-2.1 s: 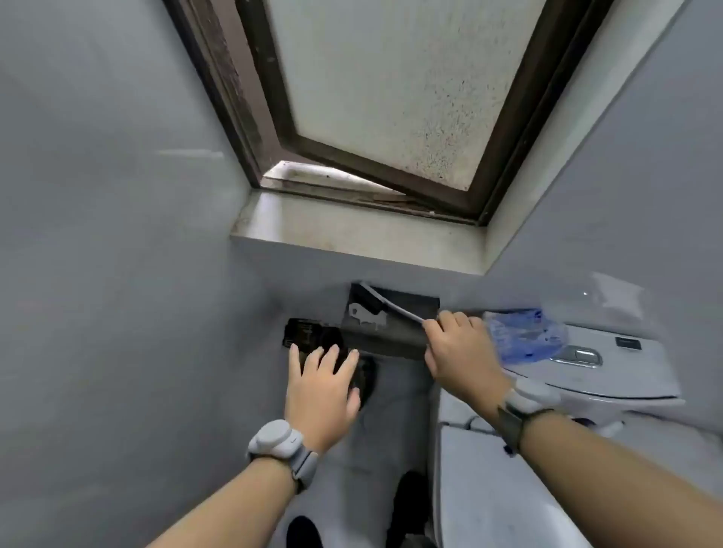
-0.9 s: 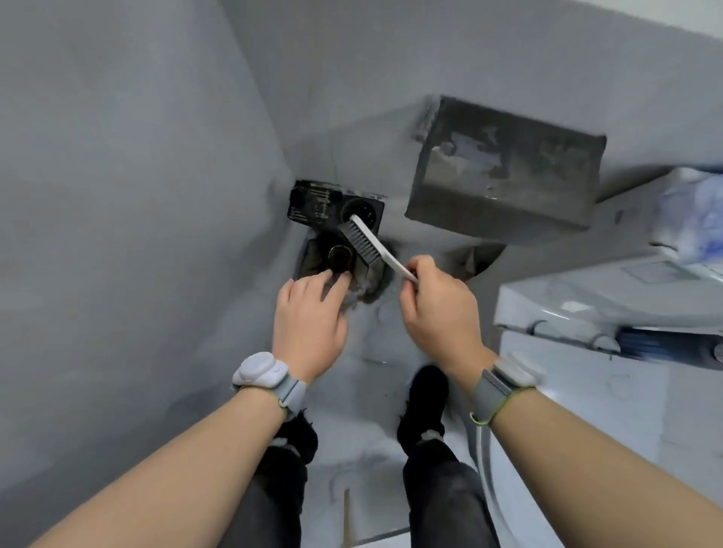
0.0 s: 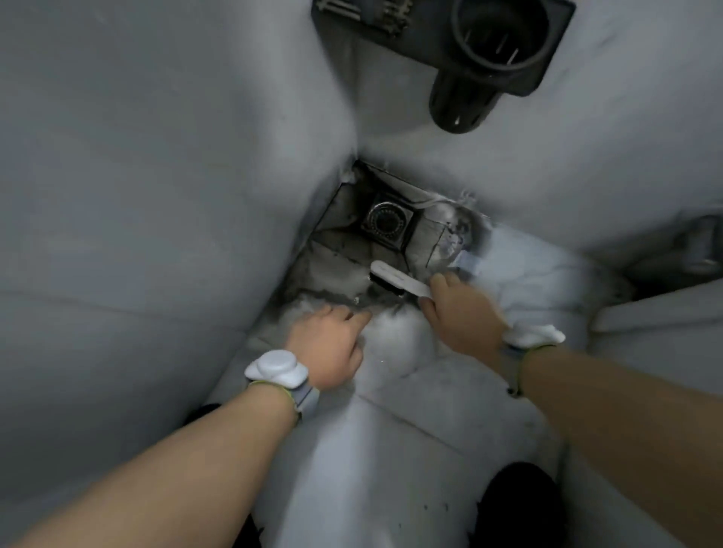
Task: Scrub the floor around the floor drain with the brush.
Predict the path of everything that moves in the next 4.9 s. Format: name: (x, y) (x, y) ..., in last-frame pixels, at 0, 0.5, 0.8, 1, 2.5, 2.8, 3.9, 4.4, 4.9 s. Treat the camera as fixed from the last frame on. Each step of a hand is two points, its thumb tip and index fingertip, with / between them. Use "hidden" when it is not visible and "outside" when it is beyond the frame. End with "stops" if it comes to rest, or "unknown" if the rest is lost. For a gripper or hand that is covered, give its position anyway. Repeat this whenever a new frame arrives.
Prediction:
white scrub brush with black bristles: (407, 284) (393, 313) (369, 323) (376, 297) (372, 243) (403, 313) (451, 230) (452, 209) (421, 219)
left hand: (356, 345)/(364, 313) (352, 367)/(356, 331) (335, 374)/(337, 351) (320, 381)/(318, 362) (328, 361)/(322, 353) (341, 343)/(341, 314) (350, 330)/(341, 290) (350, 327)/(339, 288) (347, 329)/(336, 295)
right hand: (422, 297)/(437, 295) (402, 320)/(432, 325) (385, 335)/(401, 322) (390, 306)/(400, 294) (384, 255)/(398, 255) (416, 322)/(431, 316) (457, 245)/(475, 242) (464, 220)/(476, 212) (436, 219)/(449, 225)

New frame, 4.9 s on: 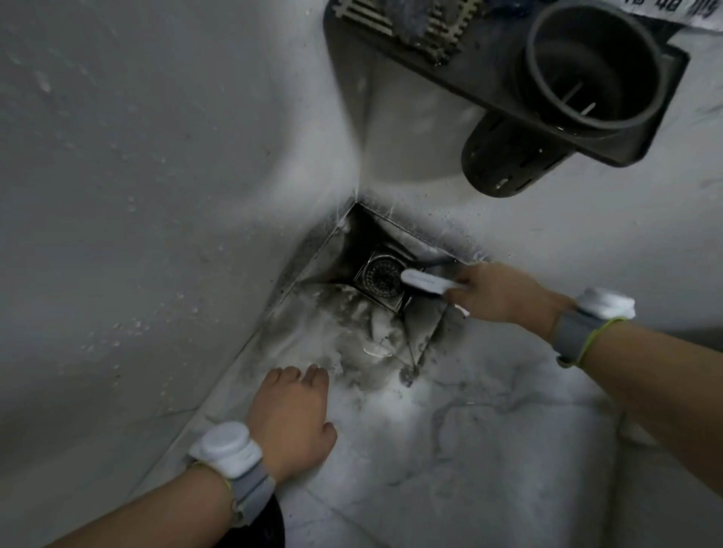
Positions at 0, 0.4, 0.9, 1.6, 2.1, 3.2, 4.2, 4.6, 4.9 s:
white scrub brush with black bristles: (432, 284) (425, 290) (433, 272) (423, 294) (422, 297) (425, 302) (430, 300) (434, 338) (423, 308)
left hand: (329, 420)/(319, 368) (331, 416)/(321, 364) (329, 413)/(318, 371) (329, 410)/(317, 369) stops
right hand: (450, 287)/(464, 294) (443, 289)/(455, 296) (443, 278)/(468, 290) (439, 296)/(458, 305) (439, 300)/(458, 310) (439, 311)/(453, 317) (445, 308)/(455, 306) (449, 364)/(456, 359) (438, 329)/(447, 322)

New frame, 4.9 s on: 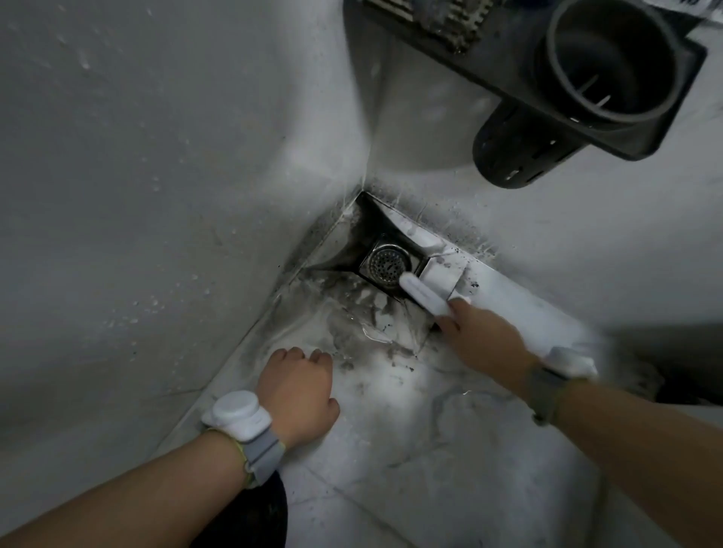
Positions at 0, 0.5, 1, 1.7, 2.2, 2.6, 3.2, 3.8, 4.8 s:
white scrub brush with black bristles: (428, 297) (437, 287) (432, 325) (359, 292) (344, 278) (316, 299) (358, 274) (393, 289) (394, 286)
left hand: (333, 390)/(322, 357) (336, 392)/(325, 349) (337, 393)/(326, 349) (334, 392)/(326, 344) (332, 396)/(326, 343) (334, 393)/(326, 357) (331, 392)/(325, 349) stops
right hand: (442, 318)/(451, 312) (449, 305)/(461, 307) (448, 347)/(458, 344) (373, 309)/(387, 307) (359, 293)/(372, 286) (334, 314)/(348, 307) (371, 287)/(388, 287) (407, 300)/(415, 293) (406, 297)/(424, 299)

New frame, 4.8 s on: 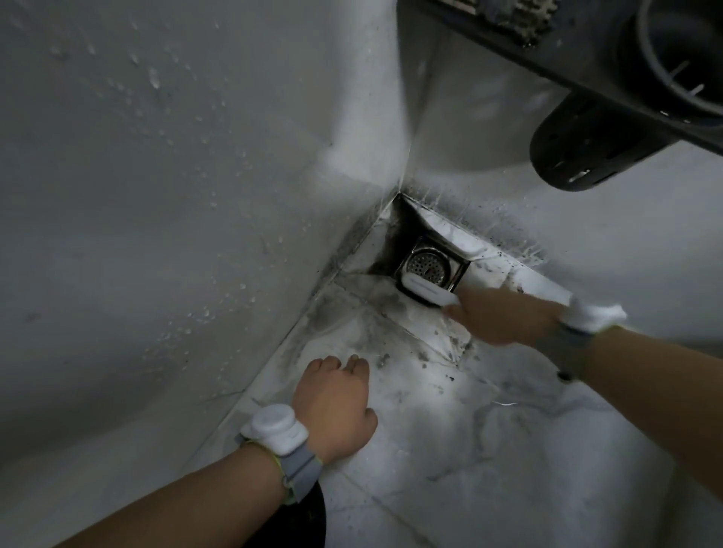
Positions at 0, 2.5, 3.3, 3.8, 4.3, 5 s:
white scrub brush with black bristles: (432, 292) hidden (466, 265) (461, 260) (464, 291) (465, 288)
left hand: (370, 399)/(362, 350) (349, 430)/(346, 388) (349, 403)/(331, 327) (343, 413)/(336, 330) (352, 402)/(347, 323) (340, 417)/(330, 334)

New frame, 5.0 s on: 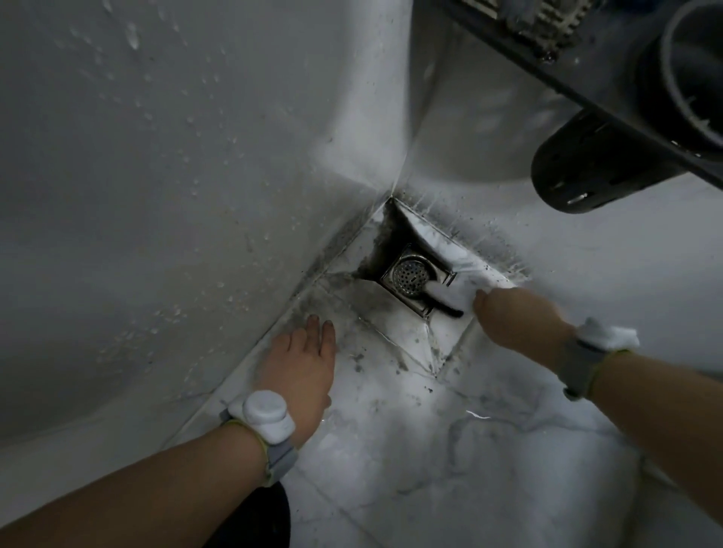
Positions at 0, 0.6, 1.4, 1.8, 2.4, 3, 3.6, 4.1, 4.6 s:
white scrub brush with black bristles: (452, 298) (471, 291) (466, 272) (464, 262) (472, 271) (460, 279) (401, 286) (396, 284) (394, 279)
left hand: (315, 422)/(311, 336) (307, 440)/(303, 348) (313, 428)/(306, 340) (319, 423)/(312, 336) (322, 410)/(317, 327) (327, 403)/(321, 321) (333, 396)/(327, 318) (325, 408)/(319, 326) (325, 408)/(319, 325)
right hand: (487, 303)/(493, 301) (501, 304)/(508, 316) unknown

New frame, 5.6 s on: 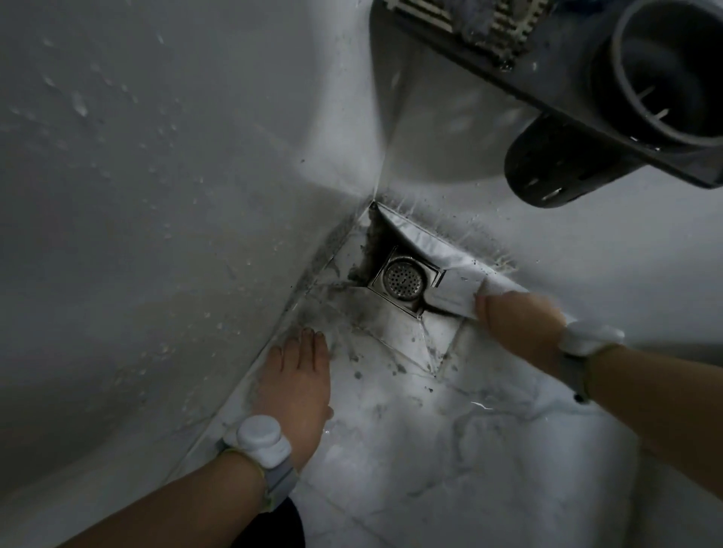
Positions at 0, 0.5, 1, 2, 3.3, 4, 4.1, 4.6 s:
white scrub brush with black bristles: (453, 302) (444, 276) (438, 312) (356, 268) (374, 269) (365, 293) (382, 267) (398, 251)
left hand: (320, 437)/(305, 352) (316, 444)/(301, 356) (322, 437)/(305, 350) (332, 408)/(311, 329) (324, 455)/(304, 363) (333, 402)/(316, 327) stops
right hand: (486, 296)/(496, 311) (479, 288)/(481, 294) (467, 313)/(476, 331) (392, 268)/(404, 288) (407, 269)/(406, 271) (396, 290)/(400, 295) (413, 275)/(413, 274) (426, 267)/(423, 265)

